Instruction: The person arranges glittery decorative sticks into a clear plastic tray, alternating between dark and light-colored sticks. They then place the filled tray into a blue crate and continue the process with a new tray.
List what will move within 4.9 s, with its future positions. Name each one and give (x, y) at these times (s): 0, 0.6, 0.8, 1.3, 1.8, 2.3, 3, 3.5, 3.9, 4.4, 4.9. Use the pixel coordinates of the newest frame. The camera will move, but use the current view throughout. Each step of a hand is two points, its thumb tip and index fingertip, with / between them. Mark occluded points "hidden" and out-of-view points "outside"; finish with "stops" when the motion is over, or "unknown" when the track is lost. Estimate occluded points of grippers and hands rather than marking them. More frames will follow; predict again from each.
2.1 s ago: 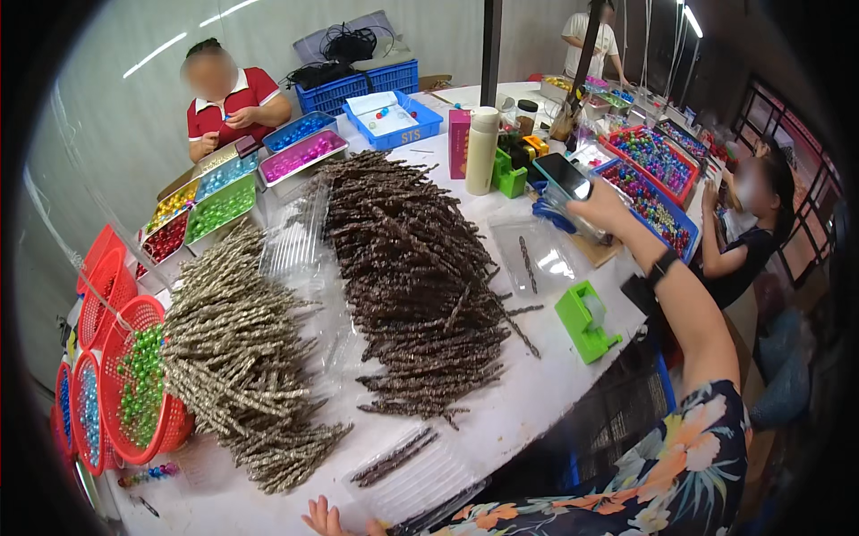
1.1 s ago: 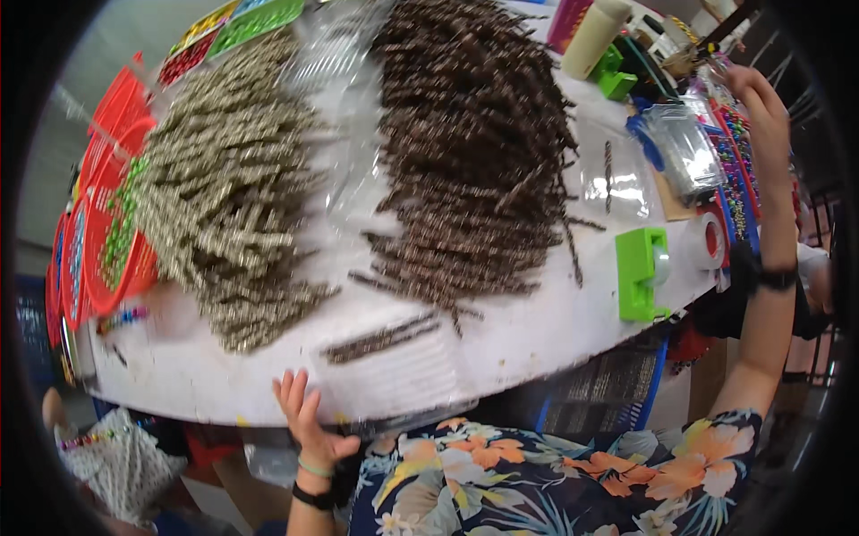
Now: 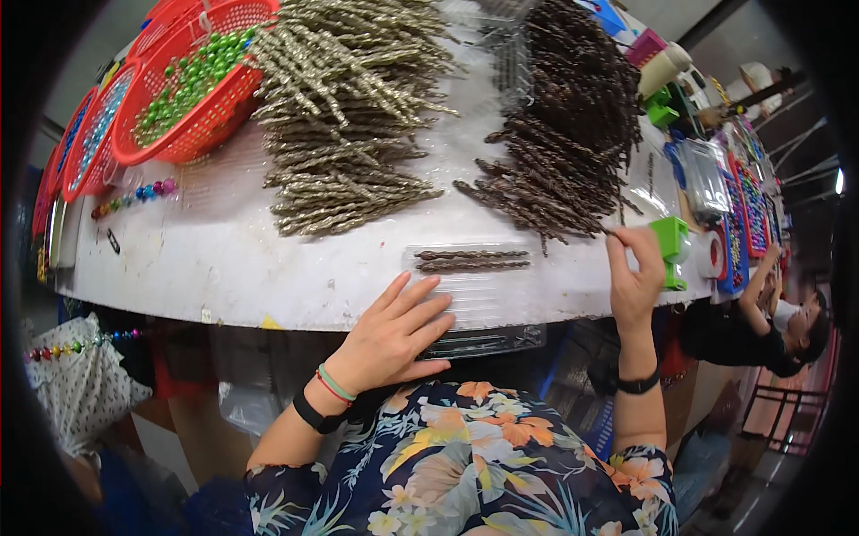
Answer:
dark brown glitter stick: (570, 218) (479, 273) (471, 273) stops
dark brown glitter stick: hidden hidden hidden hidden (525, 216) (471, 286) stops
dark brown glitter stick: (497, 204) (497, 204) (497, 204) (497, 204) (497, 204) (497, 204) (495, 205) (474, 294) (471, 295) stops
dark brown glitter stick: hidden hidden hidden hidden hidden hidden hidden hidden hidden (524, 201) (534, 231)
right hand: (606, 240)/(608, 234) (533, 287)/(534, 274) (525, 289)/(527, 276) (520, 284)/(525, 282) (559, 242)/(565, 239) (521, 294)/(528, 289) (544, 239)/(550, 234) (530, 301)/(535, 299) (522, 295)/(526, 291) (571, 224)/(569, 215) (589, 270)/(573, 266)

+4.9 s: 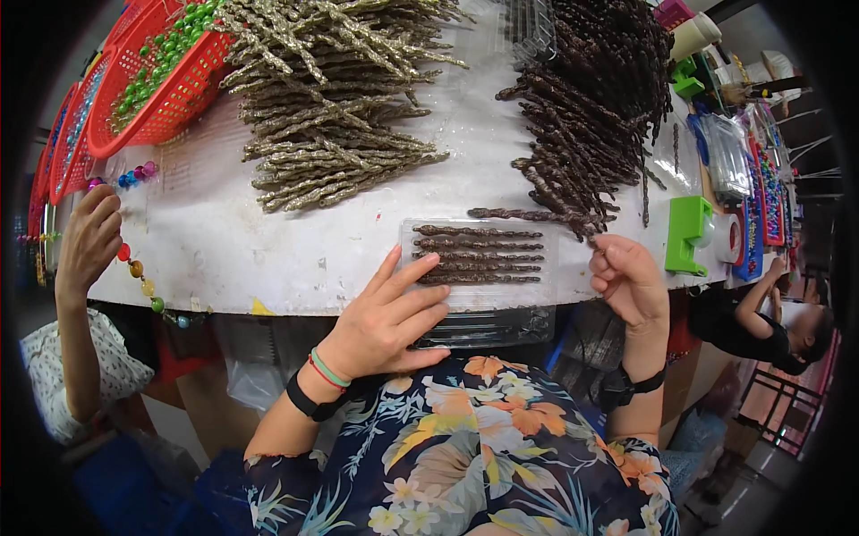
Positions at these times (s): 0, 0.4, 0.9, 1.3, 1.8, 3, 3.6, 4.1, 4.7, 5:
dark brown glitter stick: (550, 201) (496, 241) (486, 257) (470, 242) (481, 243) (462, 232) stops
dark brown glitter stick: hidden (436, 217) (436, 217) (436, 217) (436, 217) (519, 228) hidden hidden hidden hidden
bunch of gold glitter sticks: hidden hidden hidden hidden hidden hidden (319, 28) (319, 28) (292, 17) (263, 135)
left hand: (441, 347)/(443, 312) (439, 351)/(442, 314) (439, 352)/(443, 314) (439, 353)/(440, 316) (467, 341)/(443, 235) (482, 307)/(477, 297) (446, 352)/(438, 276) (434, 347)/(422, 278) (437, 342)/(425, 277) (439, 341)/(426, 279)
right hand: (610, 249)/(591, 242) (578, 252)/(568, 240) (564, 272)/(560, 262) (532, 249)/(530, 241) (534, 240)/(535, 235) (502, 266)/(484, 235) (424, 163)/(430, 140) (289, 64)/outside (323, 21)/outside (314, 128)/(264, 95)

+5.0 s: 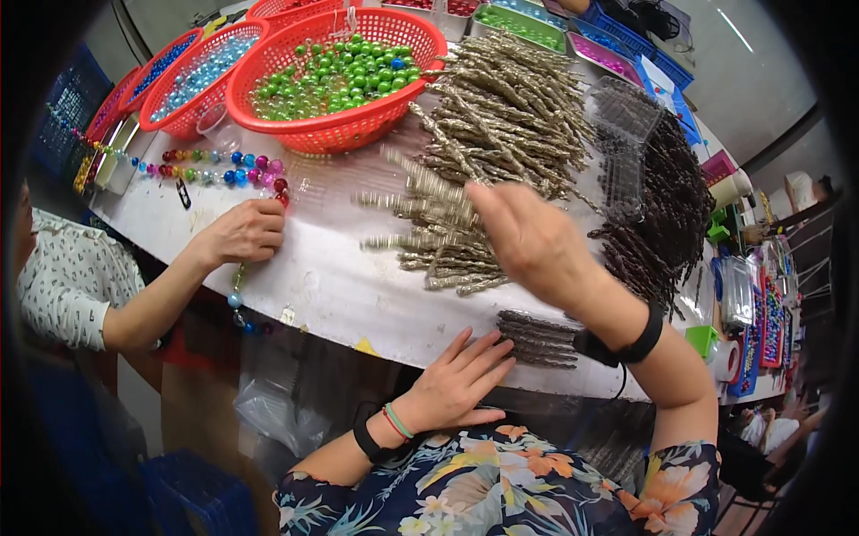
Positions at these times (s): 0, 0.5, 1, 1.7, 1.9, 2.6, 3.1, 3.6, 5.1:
bunch of gold glitter sticks: (427, 204) (422, 278) (435, 280) stops
gold glitter stick: hidden (430, 223) (459, 191) (542, 365) (528, 373) (543, 364) stops
gold glitter stick: hidden hidden hidden hidden hidden (476, 288) (515, 308) (529, 375) (541, 370)
left hand: (503, 411)/(510, 359) (507, 410)/(511, 360) (504, 410)/(511, 360) (494, 410)/(498, 362) (492, 412)/(498, 360) (496, 411)/(500, 362) (500, 414)/(501, 363) (495, 409)/(489, 369) (503, 405)/(505, 354)
right hand: (493, 224)/(474, 184) (453, 269)/(444, 242) (456, 225)/(455, 215) (563, 373)/(557, 364) (549, 379)/(546, 371) (521, 303)/(524, 290) (586, 317)/(587, 313) (581, 384)/(583, 381) (602, 378)/(603, 378)

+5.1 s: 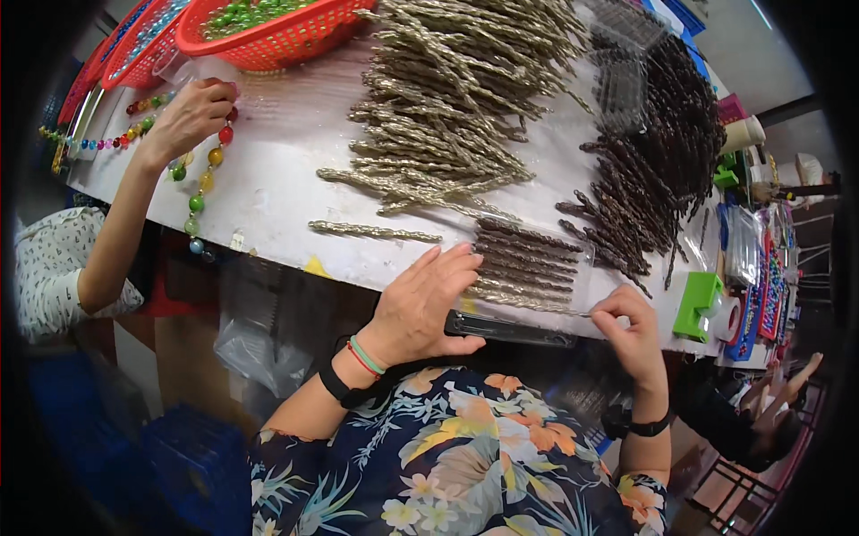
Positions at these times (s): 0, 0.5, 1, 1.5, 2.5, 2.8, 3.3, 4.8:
gold glitter stick: (532, 306) (513, 310) (517, 307) stops
gold glitter stick: hidden (454, 212) (417, 199) (520, 328) (520, 314) stops
gold glitter stick: hidden hidden hidden hidden (431, 203) (442, 195) (505, 319) (519, 319)
gold glitter stick: (374, 232) (374, 232) (374, 232) (374, 232) (374, 232) (374, 232) (374, 232) (521, 324)
left hand: (479, 339)/(477, 278) (473, 336)/(475, 277) (478, 333)/(478, 276) (471, 337)/(475, 292) (470, 338)/(473, 297) (468, 338)/(471, 298) (467, 337)/(469, 300) (468, 332)/(476, 288)
right hand: (594, 315)/(595, 315) (560, 319)/(566, 315) (470, 203)/(475, 196) (582, 331)/(587, 327) (473, 201)/(475, 196) (500, 197)/(507, 192) (552, 321)/(556, 316) (583, 326)/(587, 323)

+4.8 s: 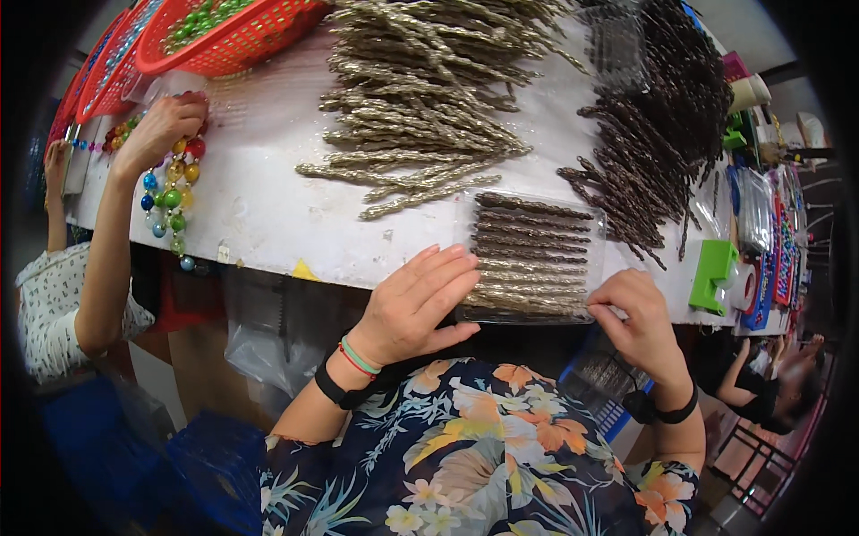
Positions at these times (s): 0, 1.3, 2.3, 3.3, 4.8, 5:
gold glitter stick: (429, 196) (429, 196) (429, 196) (405, 205) (523, 309) (526, 311)
left hand: (472, 320)/(476, 275) (466, 313)/(468, 272) (472, 314)/(475, 282) (477, 312)/(476, 281) (460, 311)/(470, 285) (455, 309)/(463, 282)
right hand: (594, 306)/(598, 302) (472, 321)/(478, 307) (485, 327)/(486, 310) (444, 192)/(443, 185) (550, 310)/(555, 303) (553, 319)/(556, 304)

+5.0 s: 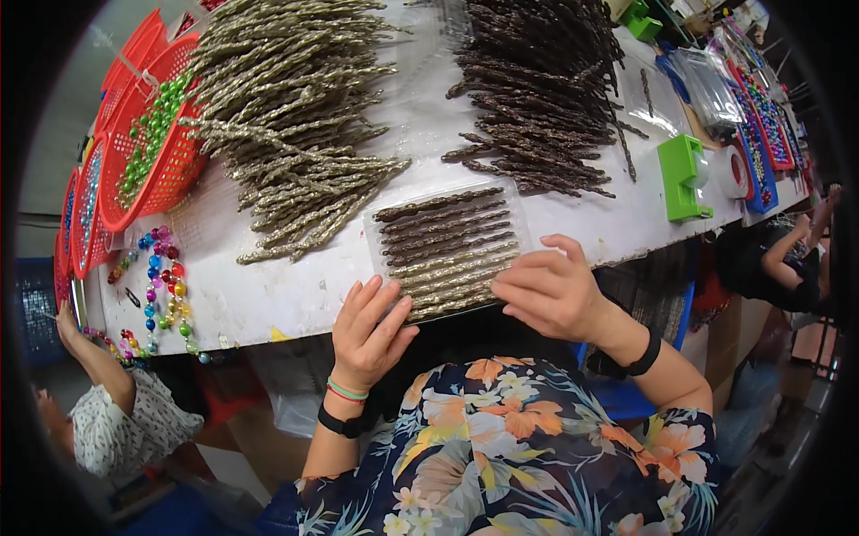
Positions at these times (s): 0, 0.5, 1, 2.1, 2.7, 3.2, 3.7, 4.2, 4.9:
clear plastic lid: hidden hidden hidden (724, 53) (614, 122) (429, 254) (453, 250) (451, 248) (446, 249)
gold glitter stick: (456, 308) (474, 301) (474, 301) (474, 301) hidden hidden hidden hidden hidden
left hand: (415, 324)/(407, 299) (404, 323)/(394, 296) (411, 326)/(385, 286) (399, 313)/(400, 282) (536, 376)/(529, 277) (351, 258)/(346, 232) (391, 252)/(373, 207) (402, 250)/(393, 206) (456, 295)/(445, 229)
right hand: (509, 300)/(499, 287) (594, 219)/(594, 200) (700, 139)/(698, 124) (764, 93)/(764, 80) (692, 250)/(722, 201) (524, 238)/(543, 178) (516, 229)/(526, 202) (517, 249)/(528, 215) (512, 254)/(520, 219)

